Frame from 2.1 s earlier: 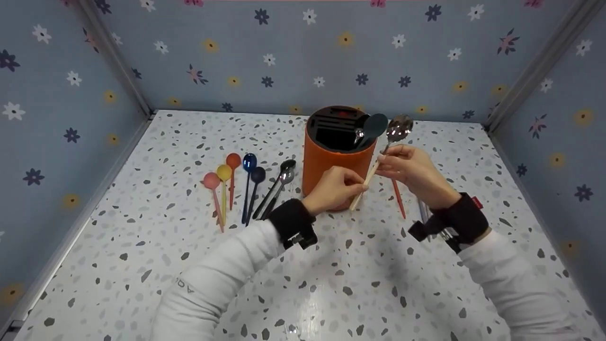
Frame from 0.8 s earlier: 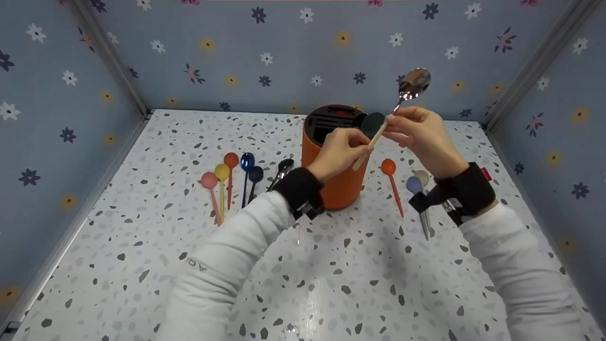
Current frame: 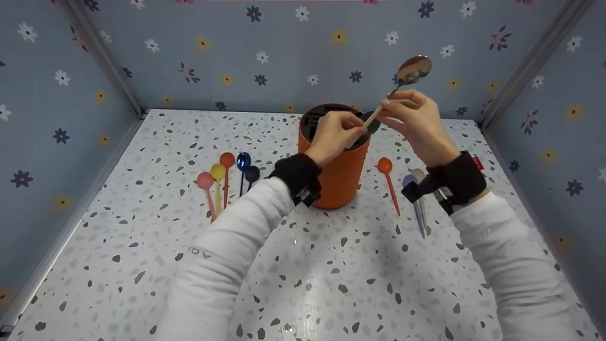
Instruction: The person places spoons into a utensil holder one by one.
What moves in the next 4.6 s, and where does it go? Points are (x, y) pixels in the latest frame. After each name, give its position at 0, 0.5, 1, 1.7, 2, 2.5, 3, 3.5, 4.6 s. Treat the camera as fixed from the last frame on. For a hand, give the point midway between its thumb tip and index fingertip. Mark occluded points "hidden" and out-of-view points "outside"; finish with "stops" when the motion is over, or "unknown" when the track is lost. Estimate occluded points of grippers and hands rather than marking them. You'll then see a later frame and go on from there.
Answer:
steel spoon with cream handle: (387, 100) (384, 101) (380, 105) (362, 135) stops
left hand: (358, 124) (356, 123) (354, 127) (346, 130) (329, 136) (308, 147) (289, 156) (267, 165) (265, 174)
right hand: (379, 97) (377, 98) (375, 102) (374, 120) (380, 133) (376, 152) (368, 169) (359, 185) (348, 206)

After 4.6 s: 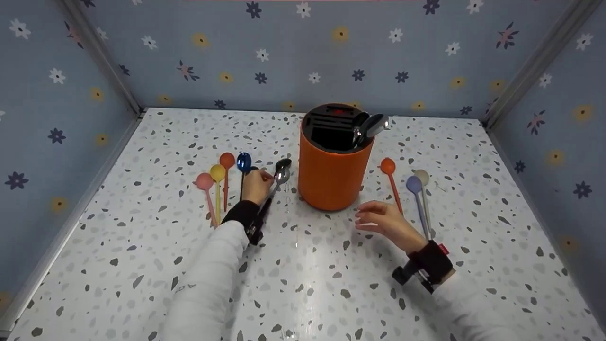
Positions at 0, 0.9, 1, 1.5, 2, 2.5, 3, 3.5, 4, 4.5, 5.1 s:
glossy black spoon: (272, 183) (269, 184) (270, 184) (271, 188) (272, 191) (268, 191) (274, 190) (288, 195) (296, 197) (304, 199) (309, 182)
left hand: (265, 175) (261, 183) (260, 184) (261, 190) (260, 195) (260, 194) (271, 190) (284, 197) (293, 202) (302, 205) (309, 190)
right hand: (351, 209) (348, 213) (348, 214) (347, 216) (347, 219) (349, 219) (346, 220) (341, 221) (323, 230) (313, 232) (318, 215)

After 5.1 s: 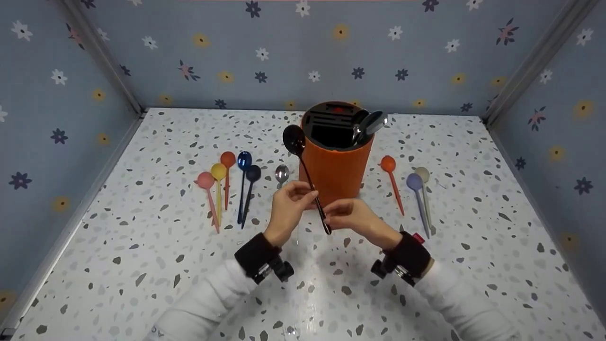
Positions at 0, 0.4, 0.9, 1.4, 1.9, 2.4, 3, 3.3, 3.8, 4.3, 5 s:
glossy black spoon: (310, 180) (313, 153) (316, 110) (315, 81) (312, 80) (311, 86) (317, 125) stops
left hand: (309, 187) (311, 158) (314, 118) (312, 89) (309, 84) (306, 90) (292, 105) (278, 115) (259, 137) (245, 154) (220, 172)
right hand: (318, 213) (319, 187) (320, 151) (317, 122) (313, 116) (313, 117) (310, 143) (310, 160) (315, 178) (320, 188) (323, 203)

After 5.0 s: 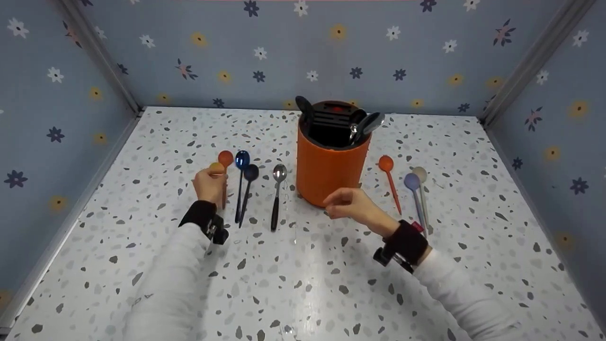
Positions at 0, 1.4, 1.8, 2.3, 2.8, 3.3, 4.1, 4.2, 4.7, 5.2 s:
pink plastic spoon: hidden (216, 201) (217, 199) (240, 197) (268, 199) (286, 207) (301, 201) (302, 197) (307, 167) (314, 119)
left hand: (218, 171) (207, 194) (209, 191) (234, 186) (259, 189) (279, 195) (294, 188) (296, 185) (301, 156) (310, 111)
right hand: (320, 202) (326, 216) (326, 217) (325, 218) (319, 220) (300, 222) (298, 219) (299, 216) (306, 189) (313, 148)

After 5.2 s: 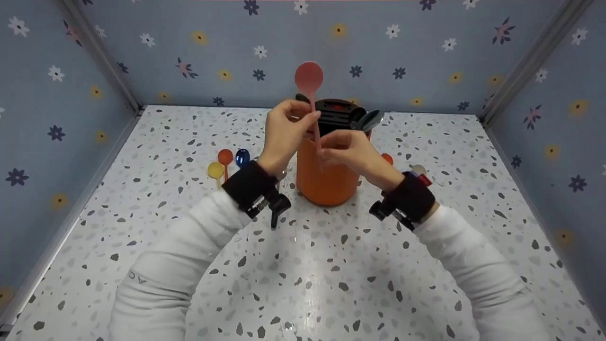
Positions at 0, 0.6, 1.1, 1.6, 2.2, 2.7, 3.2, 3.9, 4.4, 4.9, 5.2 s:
pink plastic spoon: (314, 117) (318, 89) (316, 91) (320, 136) stops
left hand: (310, 109) (312, 78) (311, 82) (297, 91) (259, 108) (233, 134) (217, 163) (212, 179) (214, 184) stops
right hand: (313, 145) (313, 112) (314, 109) (315, 119) (310, 140) (314, 159) (313, 181) (311, 198) (314, 202) stops

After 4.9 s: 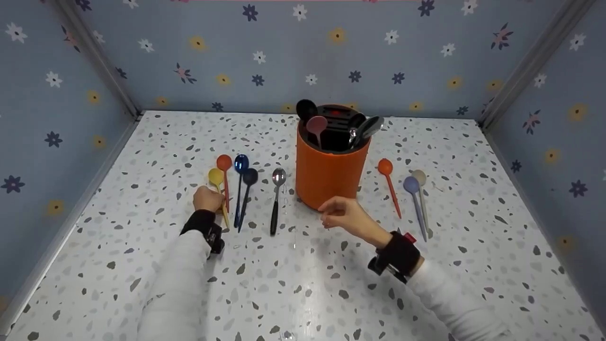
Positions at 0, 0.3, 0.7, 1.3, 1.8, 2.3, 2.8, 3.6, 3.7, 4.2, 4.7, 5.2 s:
yellow plastic spoon: (222, 198) (219, 200) (226, 195) (251, 193) (271, 199) (287, 207) (296, 211) (303, 188) (304, 180) (312, 137) (312, 104) (309, 107)
left hand: (214, 194) (214, 195) (221, 189) (245, 187) (265, 192) (282, 199) (291, 204) (296, 178) (297, 171) (305, 130) (306, 100) (303, 100)
right hand: (315, 211) (317, 212) (317, 214) (317, 216) (314, 219) (310, 223) (303, 228) (305, 207) (306, 201) (311, 162) (310, 132) (309, 125)

